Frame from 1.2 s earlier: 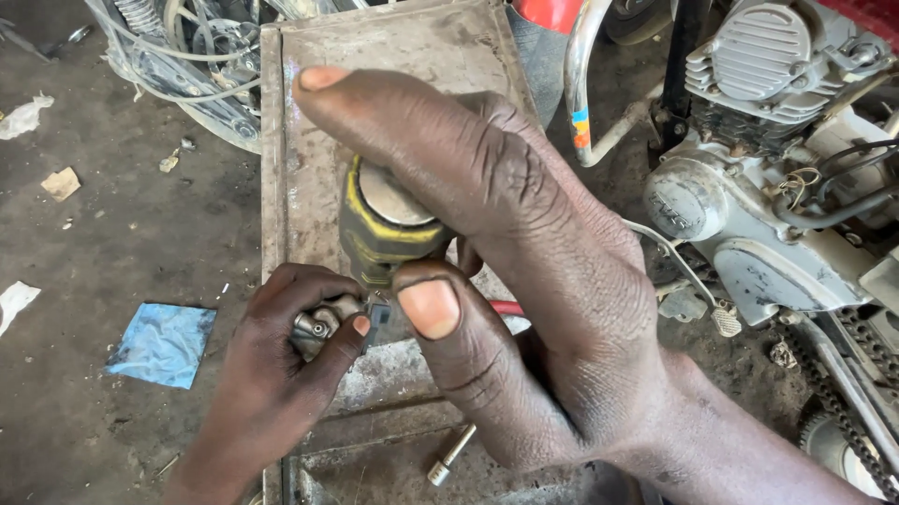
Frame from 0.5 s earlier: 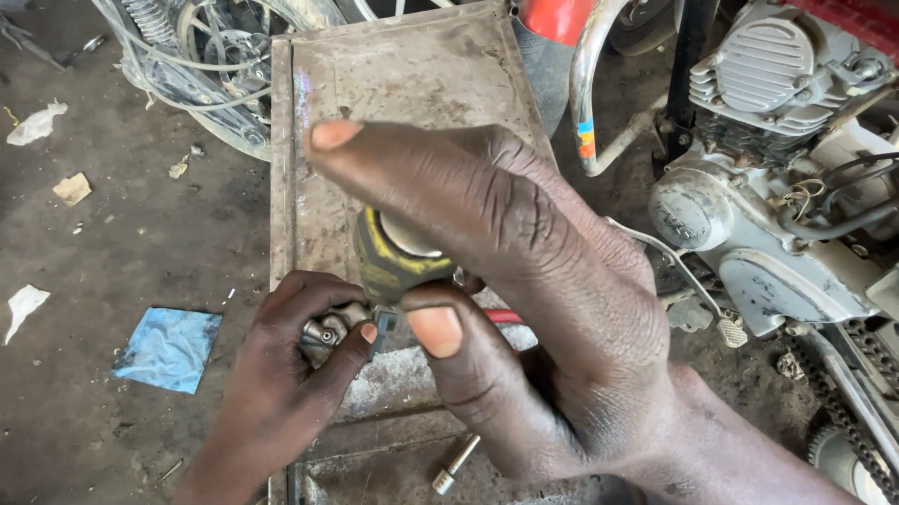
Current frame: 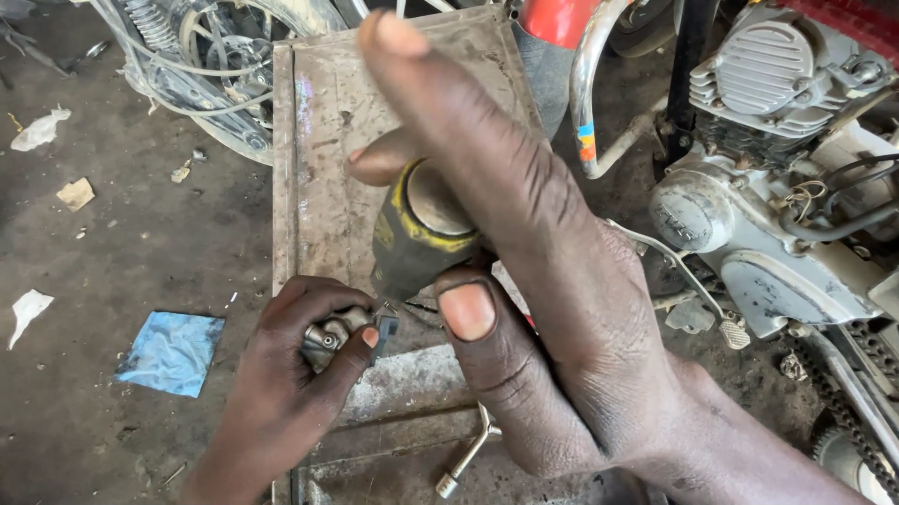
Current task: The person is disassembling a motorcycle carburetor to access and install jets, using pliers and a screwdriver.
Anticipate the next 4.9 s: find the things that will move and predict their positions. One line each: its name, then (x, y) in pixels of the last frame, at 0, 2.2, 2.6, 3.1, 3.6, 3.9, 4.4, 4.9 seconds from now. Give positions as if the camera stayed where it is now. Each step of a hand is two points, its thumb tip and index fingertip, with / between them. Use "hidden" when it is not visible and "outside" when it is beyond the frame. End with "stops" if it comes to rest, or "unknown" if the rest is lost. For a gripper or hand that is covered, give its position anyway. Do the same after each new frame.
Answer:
black and yellow screwdriver: (417, 236) (400, 268) (393, 305) (404, 283) (388, 291) (412, 254) (415, 262) (420, 274)
right hand: (497, 429)/(494, 401) (392, 316)/(383, 187) (405, 360)/(354, 233) (385, 344)/(393, 186) (412, 341)/(407, 184) (411, 358)/(403, 208) (400, 310)/(407, 176) (406, 308)/(435, 162)

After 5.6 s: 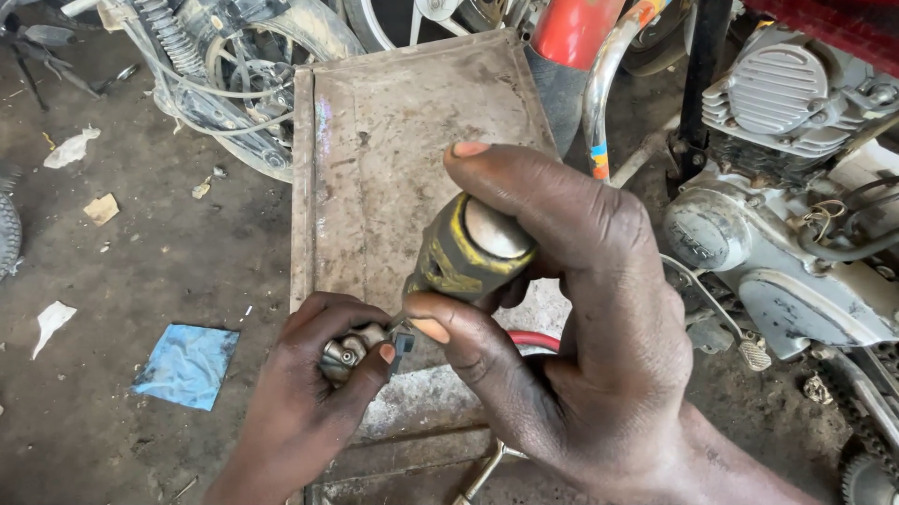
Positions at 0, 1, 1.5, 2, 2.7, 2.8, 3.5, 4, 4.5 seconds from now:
black and yellow screwdriver: (461, 258) (452, 279) (459, 251) (436, 294) (440, 282) (430, 292) (456, 257) (452, 272) (458, 289)
metal carburetor body: (357, 349) (358, 354) (359, 352) (358, 353) (355, 351) (352, 351) (347, 348) (358, 355) (332, 345)
left hand: (389, 347)/(392, 327) (404, 358)/(392, 331) (398, 372)/(396, 332) (394, 374)/(392, 330) (394, 366)/(391, 328) (391, 366)/(391, 327) (390, 362)/(384, 326) (391, 375)/(393, 336) (383, 345)/(371, 319)
right hand: (425, 323)/(490, 169) (445, 353)/(451, 168) (417, 317)/(487, 158) (425, 357)/(433, 205) (432, 344)/(424, 180) (414, 347)/(416, 198) (421, 329)/(472, 147) (404, 342)/(455, 187) (417, 350)/(487, 206)

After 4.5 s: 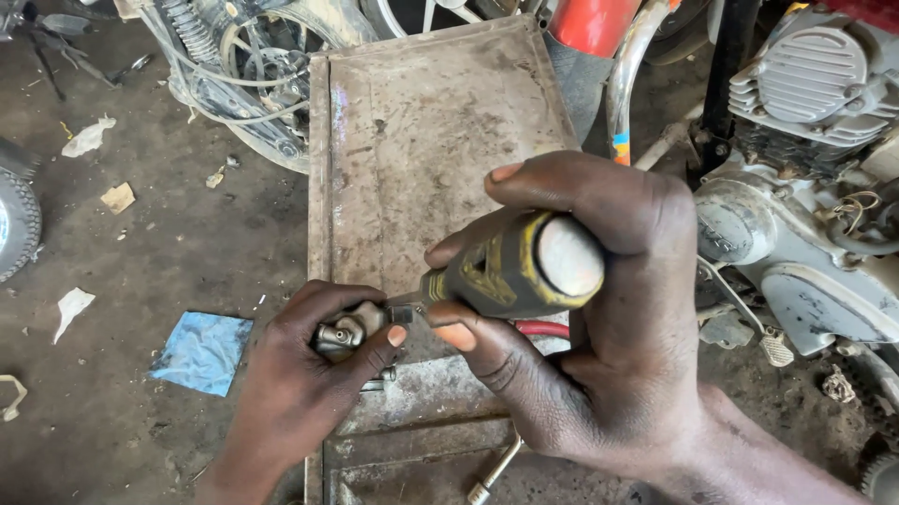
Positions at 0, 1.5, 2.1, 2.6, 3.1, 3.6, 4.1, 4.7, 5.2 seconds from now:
black and yellow screwdriver: (494, 271) (453, 313) (456, 363) (488, 345) (492, 340) (495, 329) (495, 325) stops
metal carburetor body: (351, 331) (321, 317) (323, 331) (340, 333) (348, 335) (347, 337) (347, 336) (350, 336) (354, 333)
left hand: (402, 332)/(389, 307) (327, 302)/(326, 285) (313, 299)/(324, 288) (332, 298)/(325, 308) (339, 301)/(336, 314) stops
right hand: (451, 333)/(525, 186) (432, 347)/(457, 277) (464, 407)/(475, 348) (514, 402)/(500, 337) (520, 376)/(505, 334) (518, 342)/(569, 337) (505, 346)/(526, 329) (519, 350)/(549, 318) (515, 331)/(549, 346)

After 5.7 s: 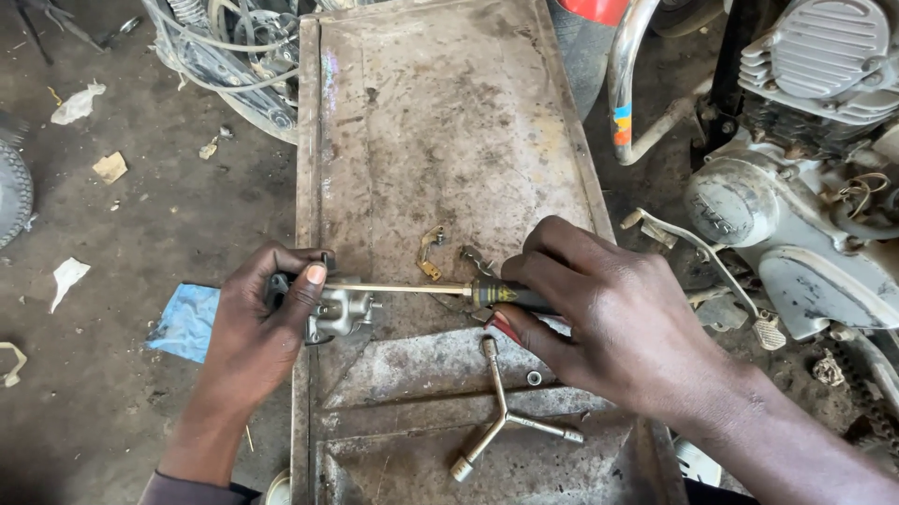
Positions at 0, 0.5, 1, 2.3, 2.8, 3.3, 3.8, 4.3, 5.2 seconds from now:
right hand: (500, 314)/(507, 286) (484, 326)/(512, 306) (492, 308)/(487, 260) (501, 325)/(517, 298) (489, 338)/(504, 295) (494, 311)/(504, 305) (492, 318)/(506, 292) (498, 326)/(517, 296) (494, 318)/(507, 296)

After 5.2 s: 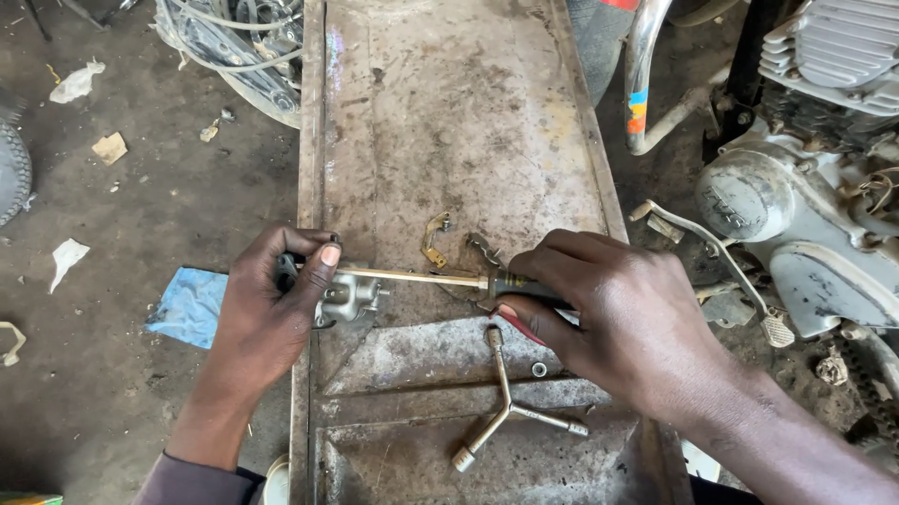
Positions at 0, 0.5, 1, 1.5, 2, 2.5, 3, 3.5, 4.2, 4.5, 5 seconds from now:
right hand: (503, 305)/(516, 283) (506, 307)/(519, 298) (496, 305)/(520, 293) (501, 315)/(519, 279) (495, 311)/(516, 288) (499, 299)/(521, 288) (499, 314)/(519, 286) (495, 316)/(528, 294) (490, 319)/(523, 291) (505, 315)/(515, 282) (498, 324)/(523, 290)

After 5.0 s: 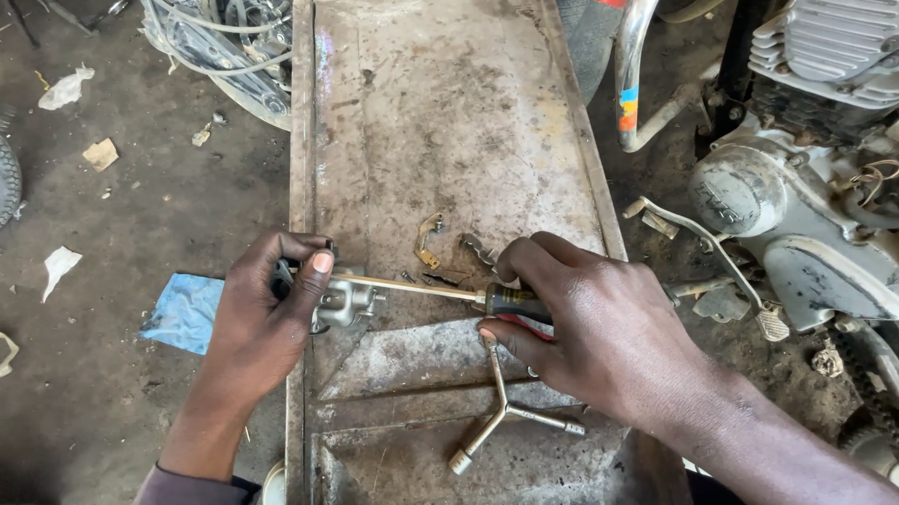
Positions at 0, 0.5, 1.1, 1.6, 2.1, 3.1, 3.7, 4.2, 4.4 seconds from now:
left hand: (328, 257)/(324, 268) (326, 257)/(324, 268) (327, 257)/(323, 268) (319, 255)/(313, 272) (310, 250)/(307, 278) (317, 258)/(312, 276) (319, 252)/(319, 268) stops
right hand: (492, 325)/(517, 291) (491, 310)/(517, 300) (492, 311)/(514, 298) (498, 305)/(514, 287) (492, 309)/(513, 294) (483, 311)/(518, 309) (480, 311)/(509, 314) (482, 313)/(511, 310) (481, 315)/(519, 314)

